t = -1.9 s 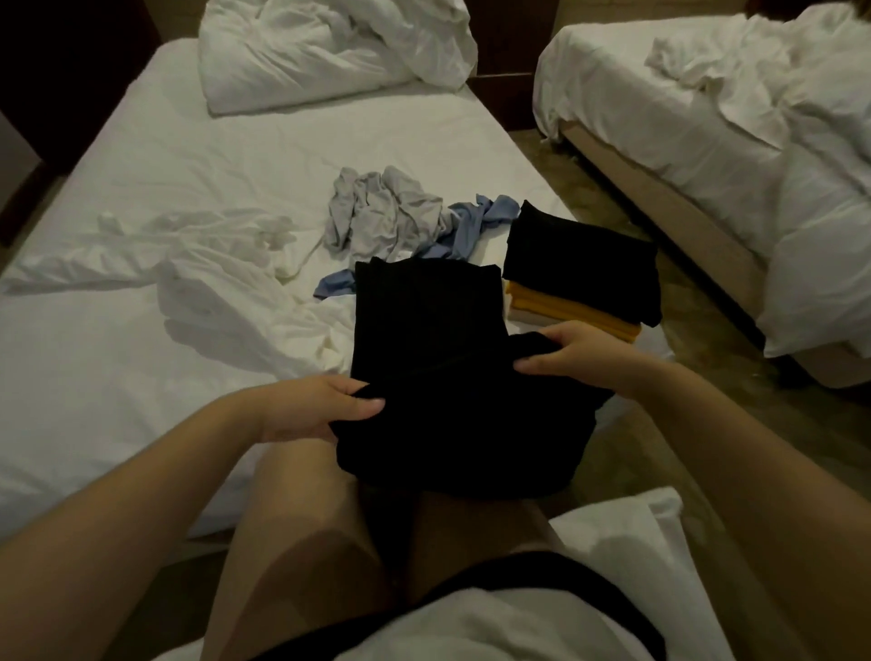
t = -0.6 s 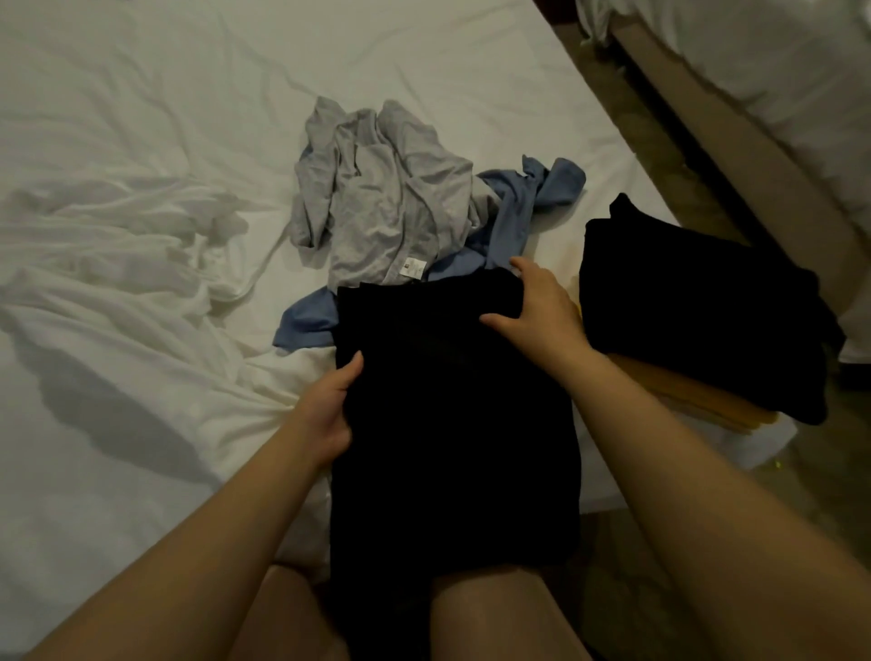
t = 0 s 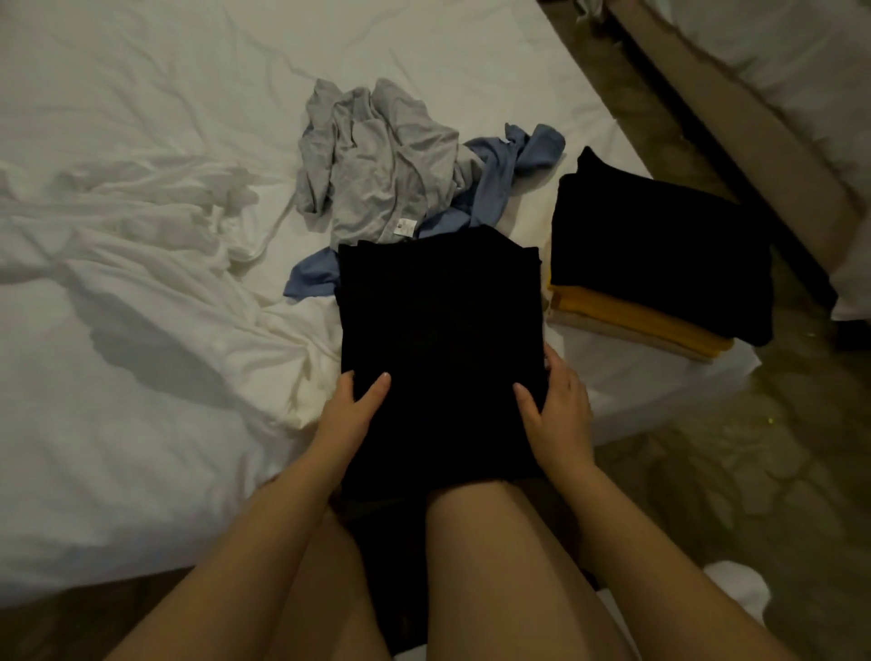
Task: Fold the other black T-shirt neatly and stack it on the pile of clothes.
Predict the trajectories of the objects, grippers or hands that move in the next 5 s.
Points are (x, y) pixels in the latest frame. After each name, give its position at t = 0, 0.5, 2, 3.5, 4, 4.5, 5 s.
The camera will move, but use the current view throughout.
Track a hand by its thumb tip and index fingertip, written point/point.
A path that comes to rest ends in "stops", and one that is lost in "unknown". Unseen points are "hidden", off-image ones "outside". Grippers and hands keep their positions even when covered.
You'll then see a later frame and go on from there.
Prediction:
black T-shirt: (442, 361) (445, 360) (453, 492) (449, 382) (452, 380) (533, 350) (684, 232)
left hand: (389, 371)/(373, 361) (387, 462)/(391, 450) (321, 612)/(329, 590) (366, 310)/(345, 316) (373, 348)/(363, 353) (413, 316)/(413, 314) (606, 159)/(592, 184)
right hand: (517, 382)/(544, 343) (527, 448)/(525, 444) (583, 602)/(570, 576) (537, 314)/(546, 320) (528, 352)/(529, 352) (657, 332)/(657, 306) (804, 210)/(807, 209)

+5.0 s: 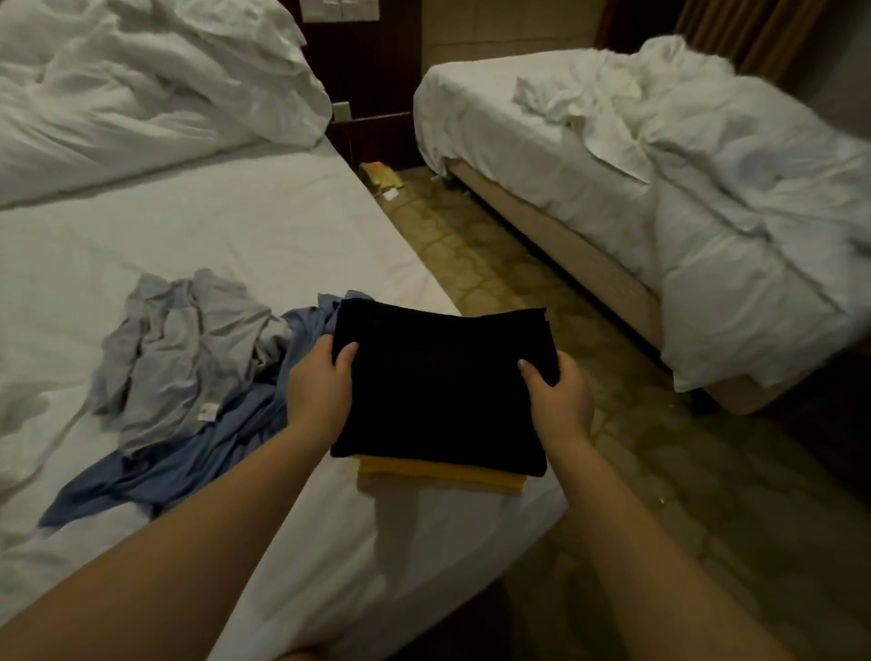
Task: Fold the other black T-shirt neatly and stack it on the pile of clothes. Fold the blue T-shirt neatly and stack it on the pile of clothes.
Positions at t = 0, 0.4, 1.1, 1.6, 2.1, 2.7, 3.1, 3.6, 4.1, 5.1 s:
blue T-shirt: (238, 429) (238, 429) (238, 429) (238, 429) (238, 429) (137, 459) (66, 635) outside outside outside
left hand: (350, 341)/(347, 361) (350, 347)/(346, 370) (426, 386)/(417, 353) (286, 429)/(270, 376) (14, 639)/(37, 560) (61, 622)/(35, 544) outside outside outside outside
right hand: (523, 356)/(528, 353) (511, 373)/(535, 362) (457, 390)/(474, 357) (324, 410)/(346, 373) (176, 541)/(181, 494) (104, 513)/(98, 538) outside (140, 604)/(145, 594) outside (55, 642)/(58, 602)

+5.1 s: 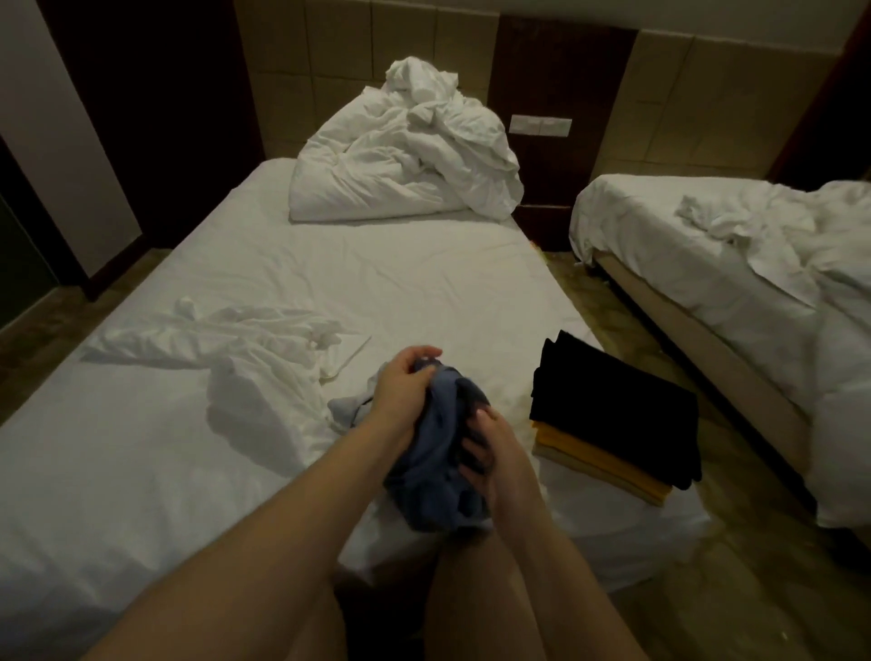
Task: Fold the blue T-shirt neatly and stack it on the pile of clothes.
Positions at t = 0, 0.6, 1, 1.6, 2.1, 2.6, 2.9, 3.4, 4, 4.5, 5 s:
blue T-shirt: (438, 450) (454, 432) (430, 532) (405, 482) (407, 524) (366, 522) (351, 538) (328, 548) (377, 483) (453, 438) (473, 456)
left hand: (435, 370)/(444, 356) (443, 390)/(449, 366) (406, 459)/(406, 452) (374, 443)/(386, 425) (385, 439)/(374, 439) (298, 448)/(335, 414) (288, 430)/(312, 417) (212, 419)/(241, 389) (170, 430)/(210, 382) (325, 362)/(349, 372) (430, 463)/(426, 440)
right hand: (468, 409)/(461, 397) (507, 365)/(494, 371) (447, 475)/(437, 442) (435, 476)/(467, 426) (445, 443)/(449, 455) (437, 459)/(440, 464) (352, 526)/(349, 505) (396, 607)/(376, 544) (502, 330)/(501, 334) (484, 194)/(477, 189) (533, 239)/(541, 230)

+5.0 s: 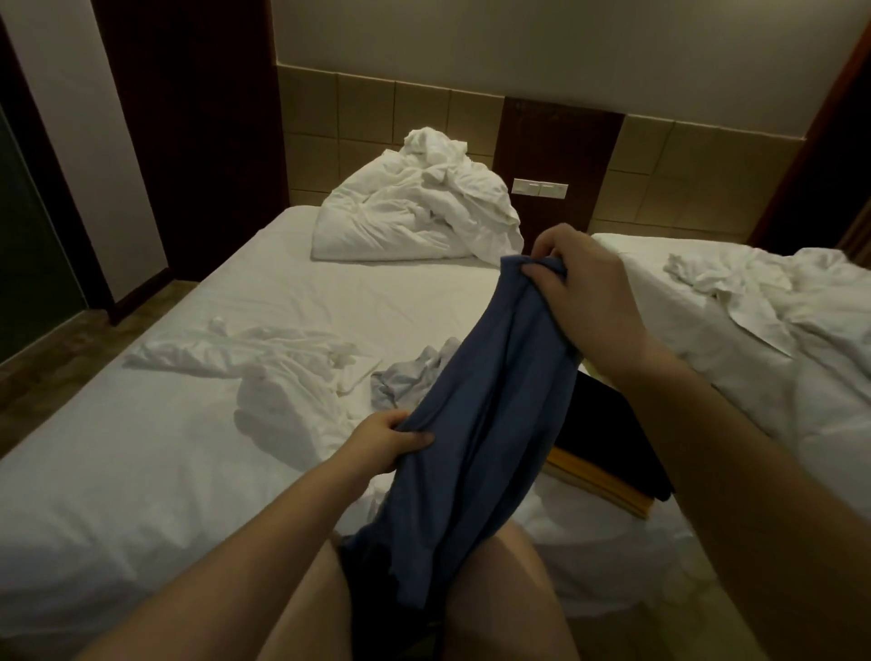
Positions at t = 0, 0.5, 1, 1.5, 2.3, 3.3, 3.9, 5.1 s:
blue T-shirt: (476, 436) (464, 443) (439, 463) (432, 474) (433, 501) (393, 523) (401, 468) (396, 361)
left hand: (440, 443)/(437, 426) (398, 408)/(404, 408) (483, 277)/(491, 244) (421, 260)/(432, 260) (374, 348)/(361, 353) (299, 415)/(300, 403) (303, 323)/(309, 322) (255, 142)/(283, 160)
right hand: (526, 261)/(532, 255) (573, 267)/(575, 268) (475, 252)/(477, 253) (472, 445)/(480, 452) (527, 410)/(520, 415) (504, 451)/(490, 456) (514, 375)/(520, 369) (551, 192)/(533, 204)

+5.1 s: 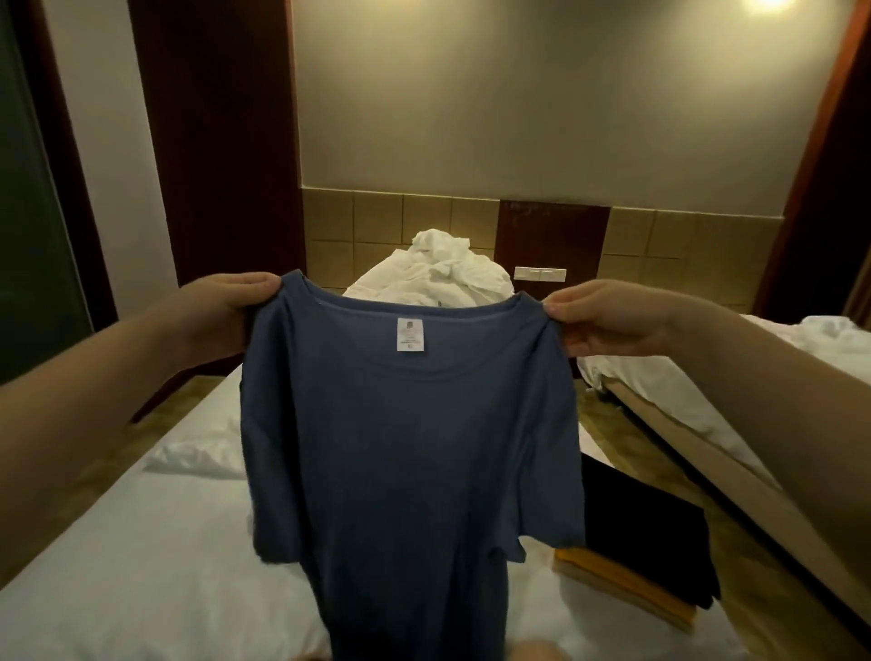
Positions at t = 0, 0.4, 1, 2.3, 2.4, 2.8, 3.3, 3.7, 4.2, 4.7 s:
blue T-shirt: (408, 470) (417, 473) (415, 413) (423, 607) (419, 601) (406, 599) (403, 597) (418, 608) (416, 616) (423, 538)
left hand: (289, 286)/(311, 297) (310, 312)/(318, 312) (309, 222)/(312, 228) (415, 420)/(427, 420) (409, 419)/(421, 416) (392, 412)/(402, 415) (395, 421)/(410, 419) (423, 429)/(440, 429) (429, 438)/(447, 439) (414, 417)/(424, 415)
right hand: (538, 311)/(524, 321) (547, 304)/(525, 303) (549, 216)/(535, 221) (418, 416)/(410, 421) (414, 420)/(406, 421) (386, 438)/(375, 430) (398, 433)/(395, 441) (423, 434)/(432, 420) (435, 443)/(437, 452) (442, 340)/(458, 350)

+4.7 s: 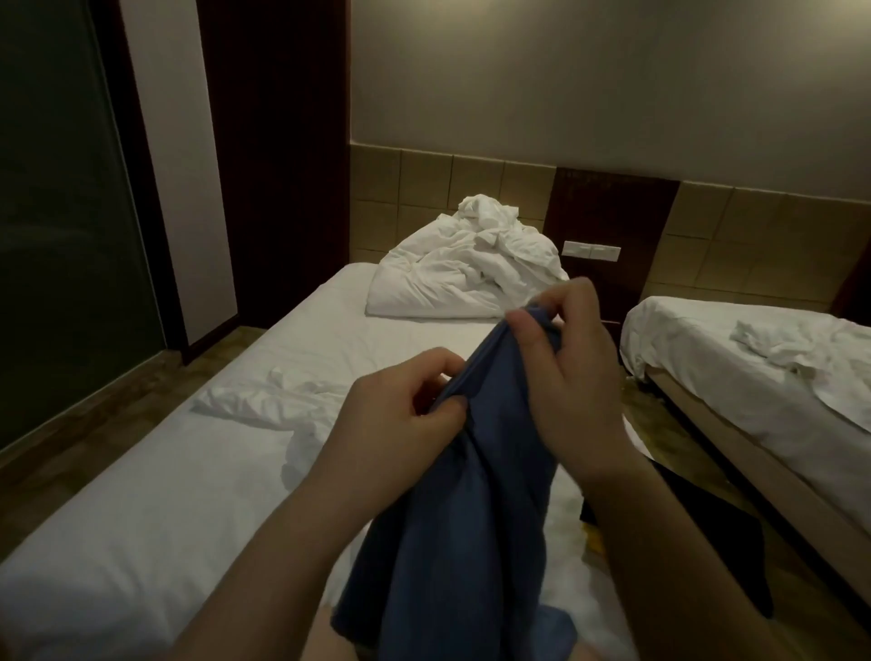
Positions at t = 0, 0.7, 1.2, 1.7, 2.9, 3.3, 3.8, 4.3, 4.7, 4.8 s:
blue T-shirt: (470, 525) (570, 418) (512, 393) (522, 380) (489, 394) (484, 405) (511, 419) (494, 429) (518, 233) (526, 195)
left hand: (468, 389)/(480, 389) (515, 403)/(491, 434) (431, 218)/(435, 226) (405, 221)/(413, 239) (347, 230)/(356, 238) (348, 261)/(355, 268) (365, 292)/(368, 303) (380, 302)/(383, 313) (420, 115)/(427, 120) (421, 84)/(429, 89)
right hand: (508, 306)/(526, 319) (589, 164)/(617, 160) (669, 310)/(630, 273) (630, 197)/(615, 168) (592, 221)/(588, 177) (572, 286)/(557, 258) (604, 295)/(569, 305) (561, 302)/(548, 308) (596, 68)/(587, 90) (608, 28)/(595, 61)

